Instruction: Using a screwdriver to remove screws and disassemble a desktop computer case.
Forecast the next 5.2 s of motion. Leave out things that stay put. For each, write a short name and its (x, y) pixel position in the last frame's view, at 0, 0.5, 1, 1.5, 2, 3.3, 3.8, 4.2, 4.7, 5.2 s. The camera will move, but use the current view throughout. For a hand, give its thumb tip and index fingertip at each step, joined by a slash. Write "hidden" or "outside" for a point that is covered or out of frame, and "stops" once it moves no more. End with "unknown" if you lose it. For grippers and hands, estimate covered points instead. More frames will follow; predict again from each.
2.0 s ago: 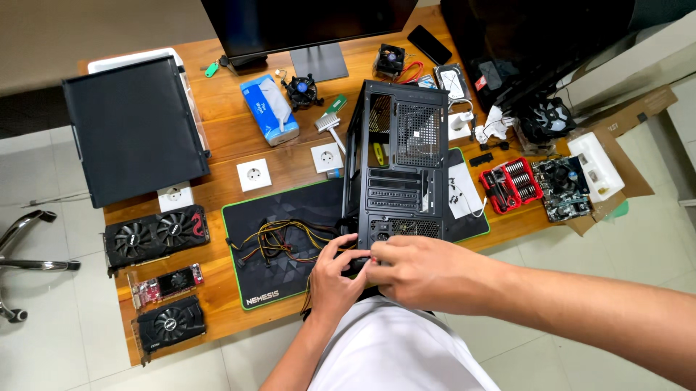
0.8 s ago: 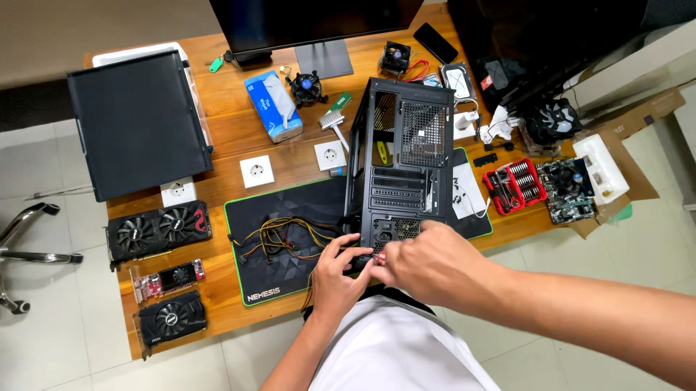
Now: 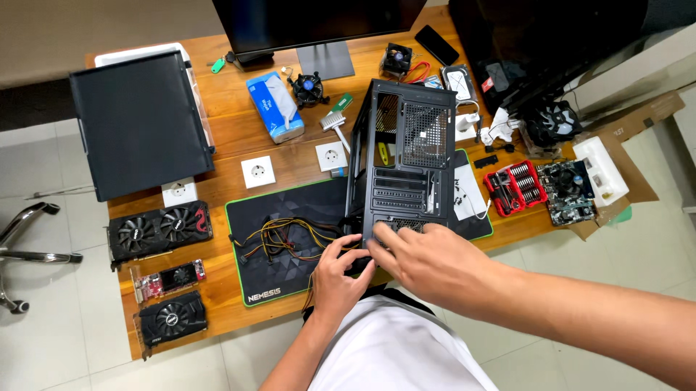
left hand: (371, 260)/(370, 254) (371, 260)/(373, 253) (373, 260)/(371, 253) (372, 260)/(372, 252) (374, 259)/(373, 253) (373, 259)/(373, 253) (372, 259)/(373, 252) (374, 258)/(374, 253) (376, 260)/(366, 238) (378, 260)/(366, 239)
right hand: (391, 270)/(381, 245) (394, 269)/(392, 254) (395, 280)/(387, 248) (384, 269)/(387, 244) (407, 257)/(403, 251) (405, 268)/(400, 256) (418, 265)/(397, 256) (404, 247)/(408, 248) (407, 262)/(406, 260) (418, 263)/(410, 258)

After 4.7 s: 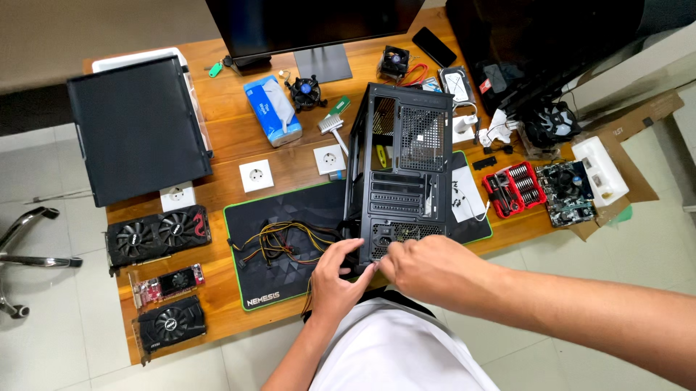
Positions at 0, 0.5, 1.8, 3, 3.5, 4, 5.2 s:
left hand: (374, 264)/(364, 243) (376, 265)/(365, 243) (392, 283)/(398, 256) (413, 267)/(399, 261) (421, 250)/(401, 269) (414, 261)/(396, 270) (401, 248)/(391, 257)
right hand: (405, 266)/(404, 264) (417, 268)/(408, 263) (384, 281)/(405, 266) (382, 282)/(383, 272) (427, 267)/(408, 235) (411, 245)/(407, 238) (407, 245)/(407, 239)

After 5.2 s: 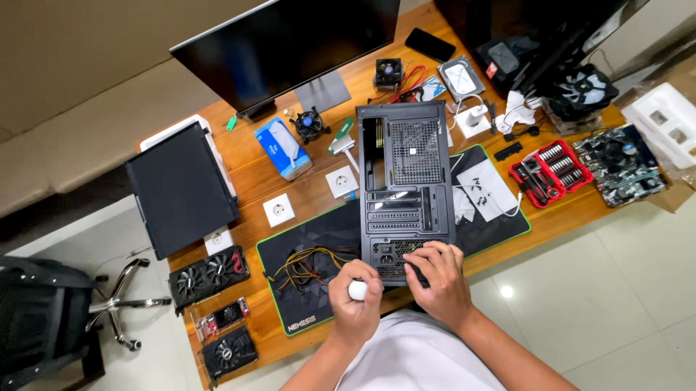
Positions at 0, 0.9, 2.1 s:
red and white patterned screwdriver: (358, 290) (371, 302) (504, 241)
left hand: (376, 279)/(374, 286) (404, 297)/(380, 315) (376, 240)/(353, 217)
right hand: (406, 265)/(405, 259) (403, 270)/(403, 262) (501, 254)/(492, 258)

